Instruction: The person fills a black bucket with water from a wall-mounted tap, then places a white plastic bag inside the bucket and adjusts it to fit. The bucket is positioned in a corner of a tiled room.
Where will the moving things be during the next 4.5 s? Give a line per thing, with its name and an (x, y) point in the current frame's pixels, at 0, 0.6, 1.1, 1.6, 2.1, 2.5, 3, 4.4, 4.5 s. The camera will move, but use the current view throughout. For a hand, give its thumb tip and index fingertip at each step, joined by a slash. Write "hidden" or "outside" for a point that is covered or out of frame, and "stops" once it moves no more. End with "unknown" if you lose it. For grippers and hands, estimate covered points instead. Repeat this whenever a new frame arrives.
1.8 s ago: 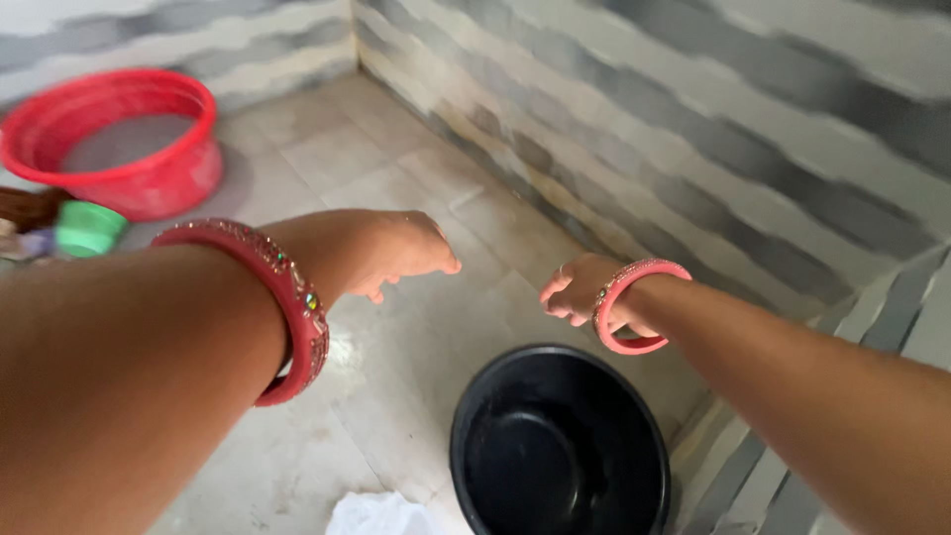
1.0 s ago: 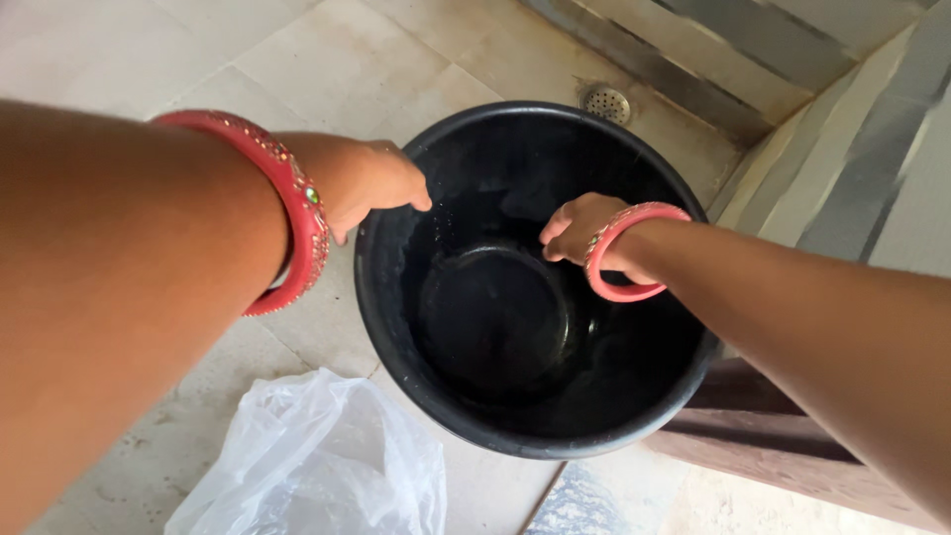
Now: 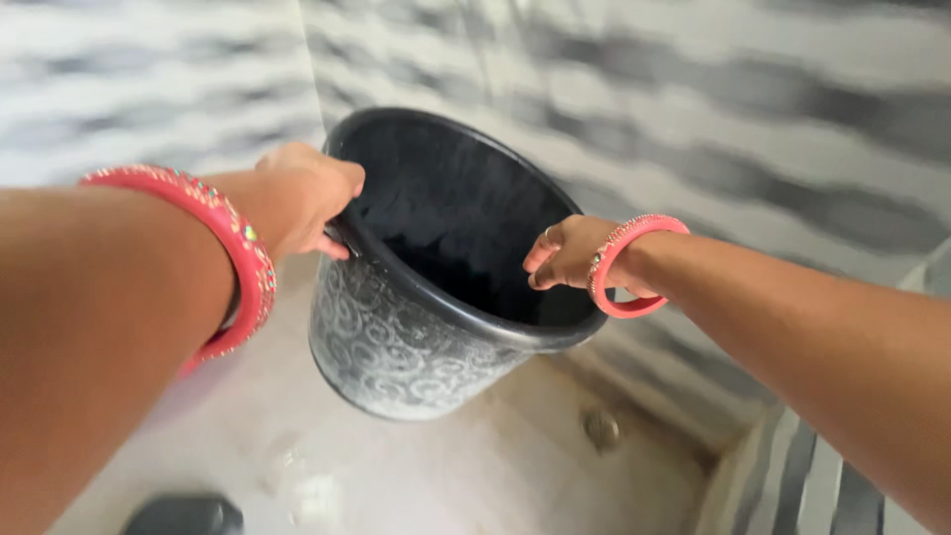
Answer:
black patterned bucket: (443, 270) outside outside outside (448, 1) (462, 66) (467, 74) (440, 79) (446, 75)
left hand: (355, 180)/(343, 184) outside outside outside outside outside/(442, 17) outside/(449, 13) (427, 26)/(414, 47) (425, 14)/(414, 35)
right hand: (540, 285)/(530, 269) outside outside outside outside outside outside outside outside

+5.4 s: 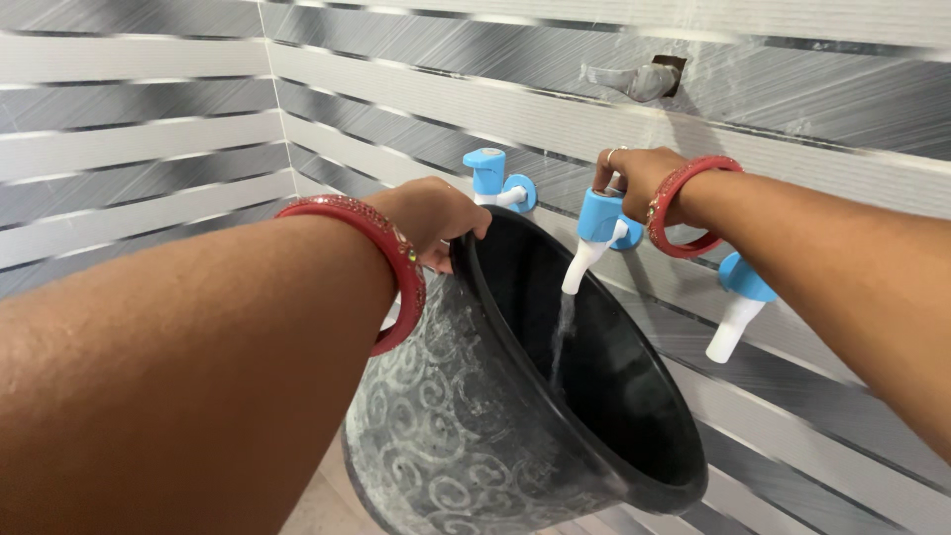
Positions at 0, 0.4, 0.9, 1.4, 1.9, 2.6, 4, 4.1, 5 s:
black patterned bucket: (513, 383) (514, 376) (516, 374) (512, 370) (539, 363) (527, 379) outside outside outside
blue and white tap: (599, 232) (594, 233) (592, 230) (583, 224) (586, 216) (602, 228) (559, 187) (559, 187) hidden
left hand: (480, 228)/(458, 246) (478, 231)/(453, 246) (479, 230)/(454, 244) (482, 236)/(464, 245) (499, 234)/(475, 234) (497, 251)/(473, 261) (754, 332)/(719, 333) (840, 363)/(802, 360) outside
right hand: (644, 210)/(602, 192) (640, 219)/(596, 195) (620, 229)/(595, 195) (603, 209)/(589, 187) (604, 205)/(594, 184) (606, 180)/(616, 181) (868, 458)/(869, 442) (937, 517)/(928, 495) outside

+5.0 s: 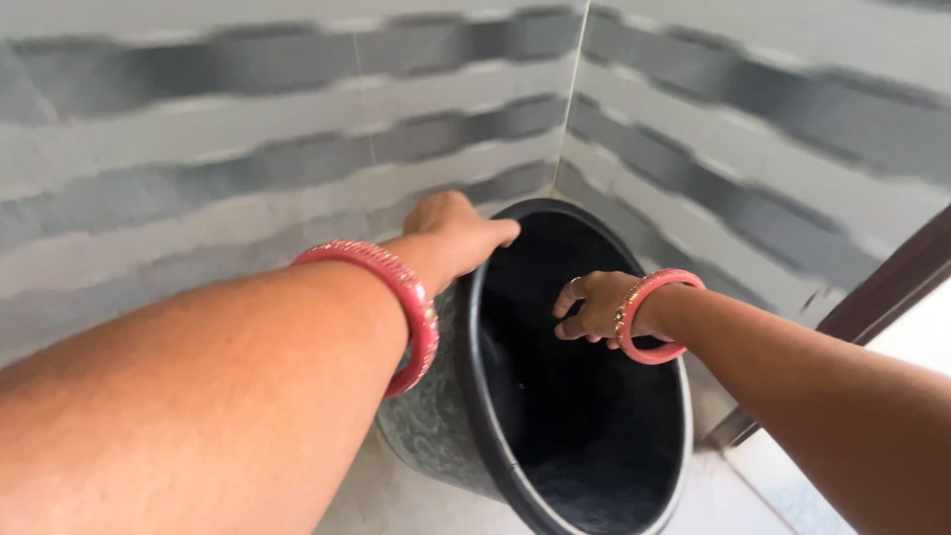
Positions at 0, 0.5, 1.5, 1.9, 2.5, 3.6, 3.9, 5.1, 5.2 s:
black patterned bucket: (542, 372) (555, 388) (536, 334) (596, 367) (568, 367) (554, 368) (575, 387) (593, 369) (598, 378)
left hand: (511, 236)/(476, 248) (534, 239)/(503, 236) (531, 237)/(555, 200) (466, 271)/(517, 246) (415, 391)/(435, 373) (526, 291)/(562, 267) (504, 292)/(548, 263) (535, 292)/(600, 264) (534, 284)/(589, 256)
right hand: (559, 335)/(562, 319) (540, 370)/(544, 349) (572, 402)/(593, 393) (529, 432)/(560, 410) (549, 443)/(570, 419) (545, 344)/(548, 341) (613, 339)/(612, 335) (594, 376)/(610, 373) (594, 351)/(613, 351)

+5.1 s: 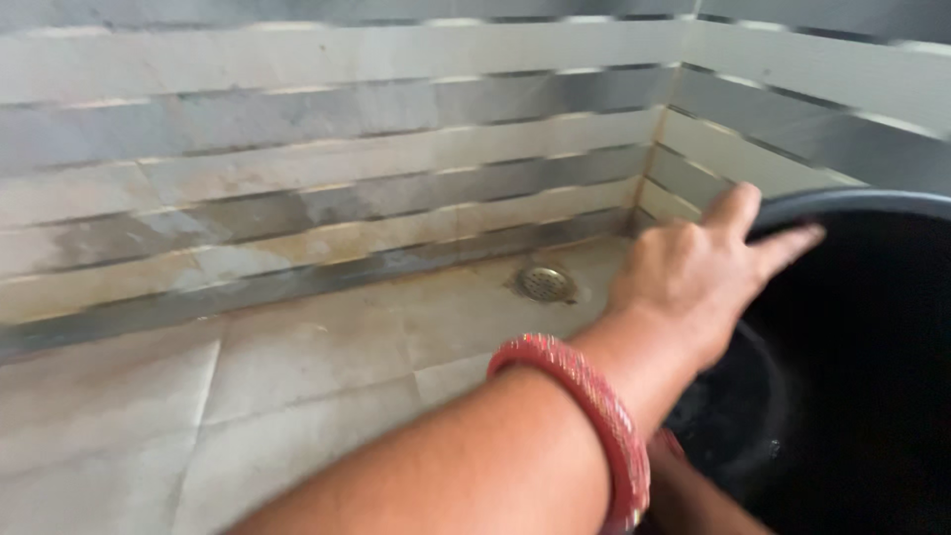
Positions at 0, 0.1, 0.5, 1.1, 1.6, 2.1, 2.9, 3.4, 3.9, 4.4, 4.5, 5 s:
black patterned bucket: (810, 372) (827, 387) (701, 362) (769, 350) (620, 293) (580, 249) (672, 202) (687, 195) (760, 364) (683, 412) stops
left hand: (694, 272)/(800, 225) (690, 261)/(781, 217) (566, 270)/(529, 234) (545, 175)/(504, 193) (553, 114)/(520, 99) (678, 221)/(675, 151) (687, 206)/(710, 131) (704, 186)/(734, 106) (620, 180)/(628, 117) (598, 215)/(576, 218) (621, 223)/(591, 222) outside/(839, 514)
right hand: (696, 372)/(711, 367) (698, 343)/(716, 341) (703, 316)/(716, 330) (648, 327)/(656, 263) (625, 173)/(645, 166) (732, 210)/(720, 244) (798, 226)/(766, 247) (814, 209)/(780, 236) (630, 263)/(640, 191) (515, 377)/(545, 310) (589, 356)/(624, 311) outside

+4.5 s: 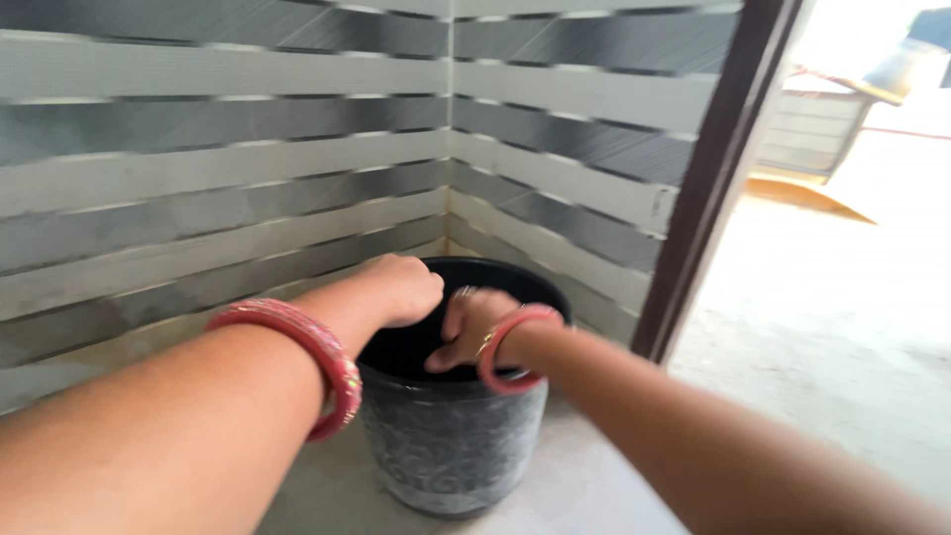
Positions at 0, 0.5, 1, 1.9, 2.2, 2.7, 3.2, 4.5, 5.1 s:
translucent white plastic bag: hidden outside outside outside (758, 80) outside (665, 31) (551, 74) (520, 102)
left hand: (434, 280)/(420, 284) (605, 422)/(597, 407) outside (721, 268)/(698, 245) (587, 22)/(584, 34) (500, 15)/outside (519, 22)/(474, 50) (479, 47)/(501, 94) (530, 160)/(497, 121)
right hand: (440, 374)/(459, 336) outside/(710, 500) outside (834, 285)/(835, 177) (806, 158)/(874, 139) (668, 75)/(675, 81) outside (622, 62)/(636, 42) (533, 138)/(511, 96)

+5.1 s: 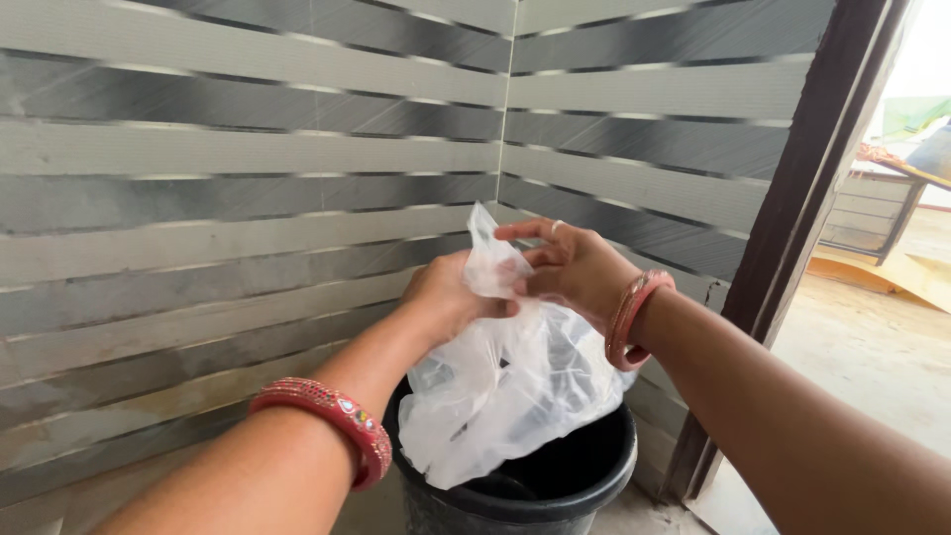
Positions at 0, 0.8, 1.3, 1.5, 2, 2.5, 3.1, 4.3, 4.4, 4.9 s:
translucent white plastic bag: (505, 372) (531, 410) (504, 413) (514, 421) (497, 419) (475, 437) (488, 453) (500, 408) (497, 414) (519, 427)
strip of clear tape: hidden hidden (551, 264) (592, 284) (673, 354) (593, 324) hidden hidden hidden hidden
left hand: (518, 309)/(486, 257) (453, 322)/(486, 297) (451, 331)/(447, 265) (459, 326)/(454, 265) (489, 323)/(495, 263) (458, 330)/(473, 275) (451, 316)/(464, 268) (403, 360)/(431, 308) (403, 368)/(429, 321) (425, 364)/(427, 350)
right hand: (522, 291)/(501, 242) (632, 318)/(639, 298) (619, 221)/(617, 230) (657, 266)/(665, 265) (704, 337)/(699, 322) (625, 303)/(617, 301) (515, 338)/(522, 325) (614, 370)/(561, 335) (606, 380)/(560, 340) (600, 381)/(568, 355)

